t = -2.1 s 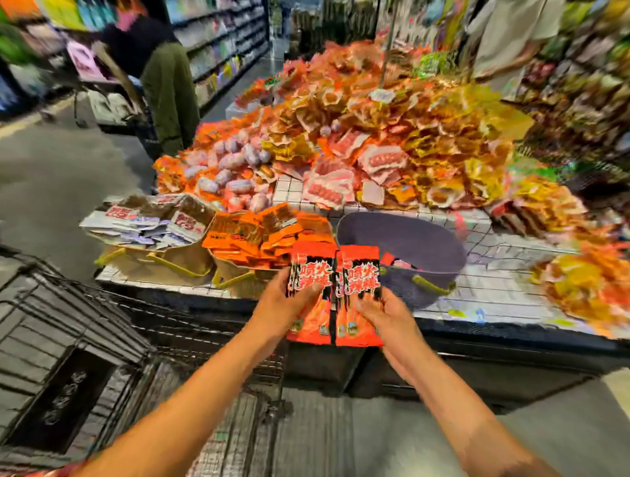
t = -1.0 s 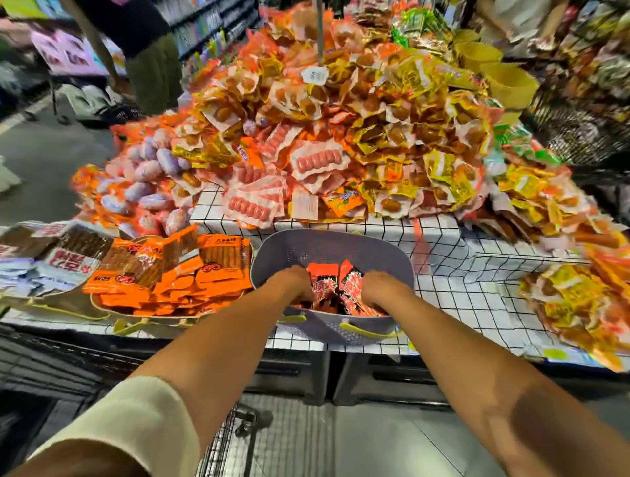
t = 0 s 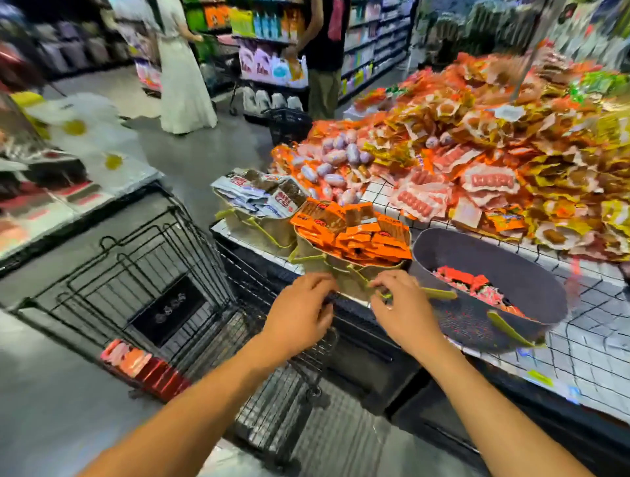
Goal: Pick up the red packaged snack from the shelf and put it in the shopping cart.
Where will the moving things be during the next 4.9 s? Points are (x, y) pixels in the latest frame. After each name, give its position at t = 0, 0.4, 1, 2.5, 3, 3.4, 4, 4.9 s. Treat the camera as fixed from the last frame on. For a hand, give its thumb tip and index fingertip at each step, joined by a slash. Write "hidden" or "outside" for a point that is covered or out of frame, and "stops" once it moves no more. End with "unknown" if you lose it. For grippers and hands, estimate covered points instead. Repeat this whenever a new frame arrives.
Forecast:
red snack packets: (126, 358) (126, 358) (126, 358) (91, 357) (66, 389) (64, 381) (118, 356) outside
red snack packets: hidden hidden hidden hidden (117, 364) (113, 361) (150, 353) outside
left hand: (320, 312)/(326, 293) (127, 447)/(142, 415) (31, 436)/(36, 402) (43, 332)/(49, 329) (30, 359)/(34, 356) (25, 351)/(30, 344) (71, 345)/(79, 339) outside
right hand: (366, 303)/(361, 296) (218, 420)/(211, 413) (118, 384)/(108, 381) (78, 327)/(73, 338) (112, 364)/(132, 352) (114, 357)/(127, 353) (144, 353)/(149, 358) outside

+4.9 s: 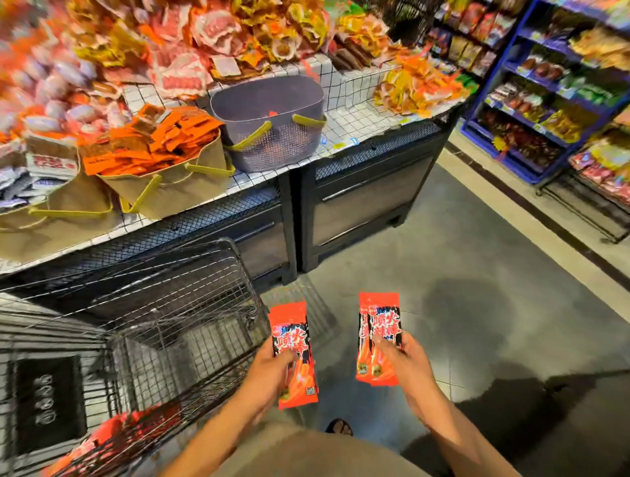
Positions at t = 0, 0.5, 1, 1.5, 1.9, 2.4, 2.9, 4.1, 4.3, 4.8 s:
red snack packets: (293, 354) (319, 246) (279, 90) (260, 111) (264, 124) hidden hidden hidden hidden hidden
red snack packets: (379, 337) (383, 241) (345, 82) (284, 97) (285, 117) (267, 100) hidden hidden hidden hidden
left hand: (292, 362)/(298, 347) (321, 248)/(321, 237) (285, 95)/(280, 84) (269, 114)/(254, 119) (269, 129)/(229, 125) (252, 107)/(242, 100) (263, 317)/(240, 311) outside outside outside
right hand: (375, 340)/(375, 335) (378, 237)/(379, 237) (343, 83)/(343, 87) (283, 93)/(285, 89) (298, 105)/(292, 105) (273, 93)/(266, 94) (277, 265)/(256, 260) (83, 418)/(71, 426) (84, 434)/(77, 432) (76, 463)/(83, 445)

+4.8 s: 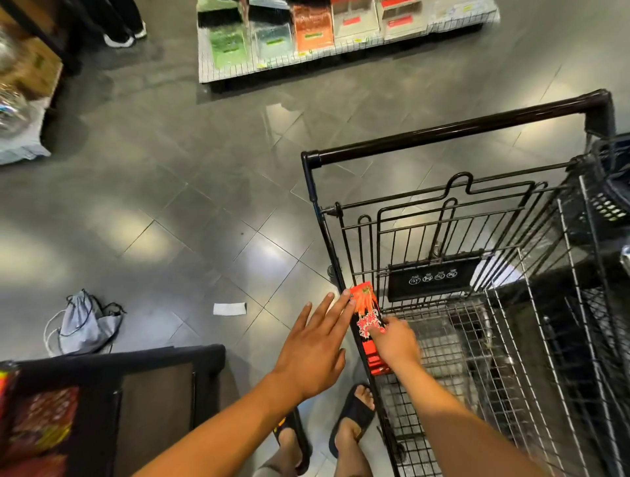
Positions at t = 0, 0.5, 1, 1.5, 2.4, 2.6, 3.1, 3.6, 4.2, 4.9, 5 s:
red snack packets: (367, 315) (389, 310) (347, 333) (337, 340) (302, 460) outside outside hidden hidden hidden hidden
red snack packets: hidden (369, 325) (369, 325) (368, 325) outside outside hidden hidden hidden hidden hidden
left hand: (344, 351)/(349, 300) (355, 323)/(356, 298) (349, 316)/(353, 309) (341, 329)/(341, 318) (307, 461)/(317, 445) outside outside unknown
right hand: (369, 326)/(382, 322) (399, 319)/(396, 317) (394, 325)/(386, 324) (364, 326)/(377, 316) outside outside unknown

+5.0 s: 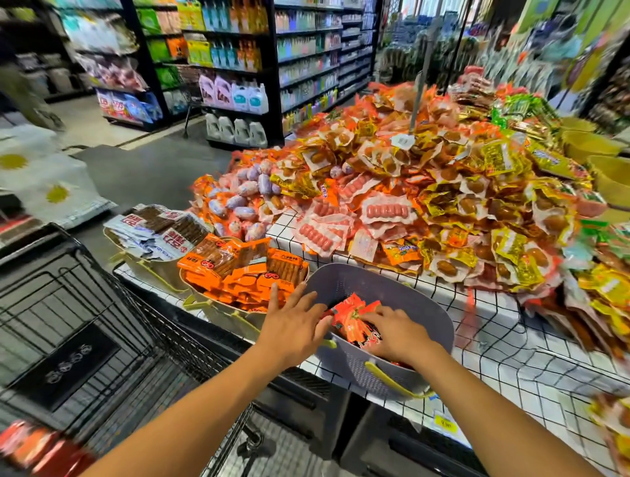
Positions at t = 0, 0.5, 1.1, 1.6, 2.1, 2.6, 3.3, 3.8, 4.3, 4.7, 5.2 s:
red snack packets: (355, 322) (335, 323) hidden hidden hidden hidden hidden hidden hidden hidden hidden
red snack packets: hidden (25, 444) (25, 444) (25, 444) (25, 444) (17, 443) outside outside outside outside outside
left hand: (328, 316)/(323, 309) (259, 361)/(262, 331) outside outside outside outside outside outside outside outside outside
right hand: (365, 350)/(360, 315) (330, 313)/(324, 301) outside/(54, 475) outside (4, 438)/(16, 426) (2, 451)/(20, 445) outside (18, 424)/(22, 421) (17, 458)/(29, 447) (10, 424)/(19, 415) outside

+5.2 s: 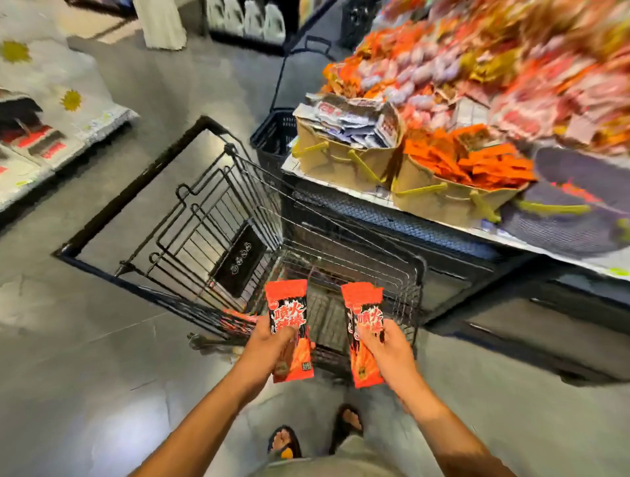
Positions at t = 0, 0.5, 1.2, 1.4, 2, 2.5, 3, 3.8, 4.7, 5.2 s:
red snack packets: (289, 329) (468, 368) (580, 304) (616, 238) (565, 195) (569, 197) (594, 190) (594, 190) hidden hidden
red snack packets: (365, 333) (567, 436) outside outside (623, 201) (615, 206) outside outside hidden hidden
left hand: (291, 336)/(290, 332) (483, 376)/(492, 375) (594, 306)/(593, 300) outside (583, 195)/(541, 191) (586, 195)/(540, 170) outside (495, 455)/(470, 425) (247, 350)/(243, 330) (218, 303)/(206, 290)
right hand: (359, 329)/(362, 329) (537, 426)/(536, 420) outside outside (612, 199)/(624, 199) (618, 195)/outside outside (529, 448)/(522, 431) (290, 337)/(285, 328) (262, 313)/(261, 308)

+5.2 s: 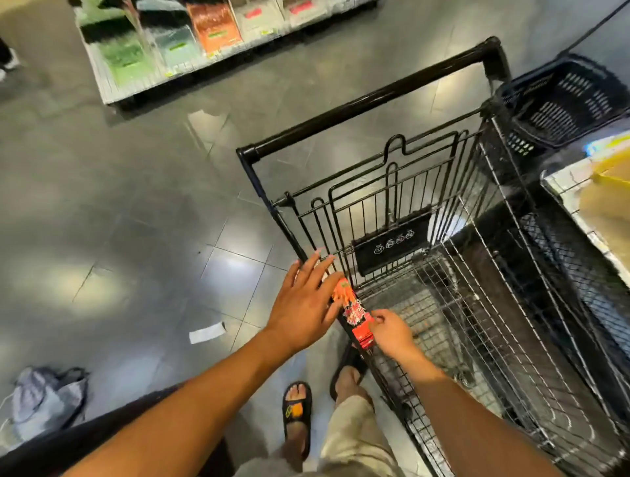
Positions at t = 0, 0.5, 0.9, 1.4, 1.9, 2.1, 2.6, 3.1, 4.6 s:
red snack packets: (352, 311) (348, 308) (360, 286) (326, 288) (323, 290) (321, 290) (327, 337) outside outside
red snack packets: hidden hidden hidden (364, 317) (350, 300) (352, 303) (425, 372) outside outside
left hand: (340, 300)/(338, 273) (338, 297)/(338, 273) (340, 284)/(337, 264) (330, 274)/(336, 268) (329, 275)/(328, 270) (326, 278)/(330, 271) (333, 346)/(344, 336) outside outside
right hand: (372, 325)/(374, 316) (349, 314)/(358, 310) (367, 294)/(366, 293) (375, 293)/(366, 297) (351, 314)/(358, 314) (352, 316)/(354, 317) (431, 388)/(429, 382) outside outside

